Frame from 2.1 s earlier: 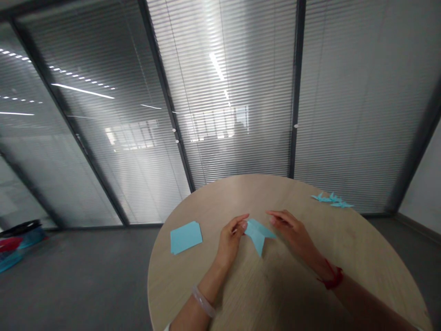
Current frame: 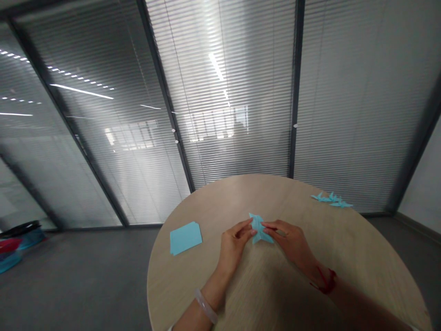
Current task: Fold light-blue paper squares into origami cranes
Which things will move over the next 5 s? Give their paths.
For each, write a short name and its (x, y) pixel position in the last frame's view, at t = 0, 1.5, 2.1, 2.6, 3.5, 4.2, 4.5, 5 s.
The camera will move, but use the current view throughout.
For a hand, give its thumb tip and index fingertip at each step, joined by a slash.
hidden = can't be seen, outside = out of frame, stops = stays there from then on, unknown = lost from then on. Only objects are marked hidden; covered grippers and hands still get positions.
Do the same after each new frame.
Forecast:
light-blue folded origami paper: (258, 229) (257, 226) (257, 228) (259, 232) (257, 228) (257, 234) (257, 235) (259, 241)
left hand: (255, 231)/(254, 221) (250, 226)/(251, 224) (253, 228)/(253, 225) (255, 230)/(255, 228) (257, 231)/(257, 229) (253, 230)/(257, 230) (253, 228)/(257, 233) (256, 230)/(259, 236)

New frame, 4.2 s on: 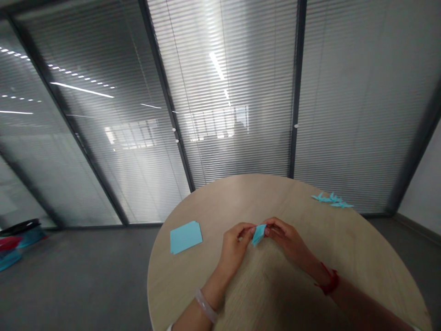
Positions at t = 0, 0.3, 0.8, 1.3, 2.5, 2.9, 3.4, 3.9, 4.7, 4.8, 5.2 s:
light-blue folded origami paper: (258, 234) (258, 234) (260, 240) (260, 234) (267, 243) (263, 234) (262, 234) (261, 236) (260, 241) stops
left hand: (254, 229)/(258, 229) (254, 228)/(258, 233) (257, 229)/(260, 236) (263, 242)/(259, 225) (261, 241)/(265, 238) (261, 235)/(259, 227) (261, 235)/(261, 233) (254, 229)/(260, 233) (259, 233)/(255, 237) stops
right hand: (265, 229)/(263, 230) (264, 230)/(262, 230) (262, 232)/(259, 231) (262, 232)/(262, 233) (265, 243)/(262, 246) (261, 238)/(259, 239) (260, 236)/(258, 237) (260, 238)/(258, 238) stops

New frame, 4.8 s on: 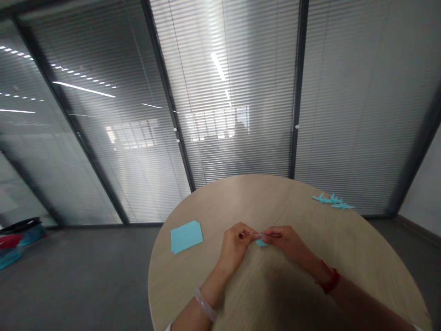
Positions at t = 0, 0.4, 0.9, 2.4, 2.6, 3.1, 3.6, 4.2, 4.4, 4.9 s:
light-blue folded origami paper: (261, 241) (264, 242) (261, 243) (259, 247) (258, 245) (263, 248) (263, 242) (260, 242) (258, 240) (254, 233)
left hand: (261, 233)/(256, 238) (260, 233)/(257, 236) (260, 235)/(259, 238) (263, 236)/(259, 243) (262, 234)/(258, 241) (269, 246)/(259, 247) (264, 235)/(261, 246) (263, 234)/(260, 244) (261, 233)/(257, 242) (254, 226)/(257, 234)
right hand: (261, 237)/(259, 241) (262, 236)/(261, 240) (263, 238)/(262, 243) (258, 245)/(257, 254) (261, 236)/(259, 250) (262, 236)/(268, 248) (263, 234)/(271, 248) (260, 241)/(260, 253) (257, 245)/(260, 256) (257, 244)/(259, 249)

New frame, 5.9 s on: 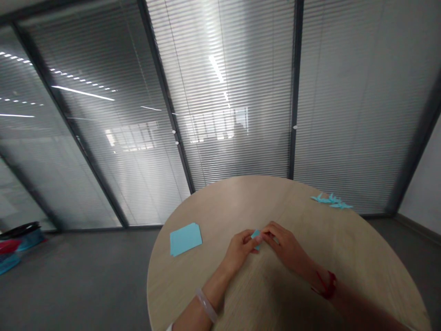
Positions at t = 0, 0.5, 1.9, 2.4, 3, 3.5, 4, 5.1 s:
light-blue folded origami paper: (256, 238) (263, 247) (259, 236) (259, 235) (256, 236) (257, 236) (253, 235) (262, 244)
left hand: (263, 238)/(265, 237) (268, 246)/(262, 257) (257, 232)/(258, 243) (257, 231)/(255, 243) (253, 236)/(255, 231) (256, 238)/(263, 234) (255, 231)/(256, 233) (266, 243)/(266, 251)
right hand: (262, 234)/(262, 241) (265, 230)/(265, 236) (261, 236)/(263, 243) (262, 235)/(265, 244) (258, 241)/(259, 244) (259, 242)/(260, 240) (258, 255)/(252, 240) (265, 229)/(265, 238)

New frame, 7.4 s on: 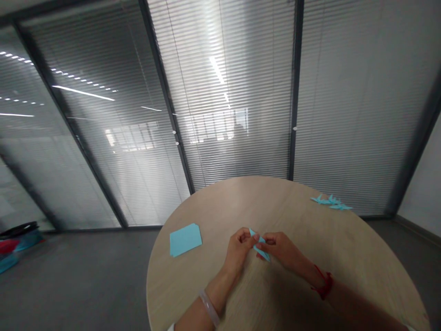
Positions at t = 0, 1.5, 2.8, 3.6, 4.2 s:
right hand: (255, 244)/(259, 253) (262, 236)/(255, 234) (263, 238)/(256, 240) (261, 238)/(260, 241) (263, 239)/(256, 237)

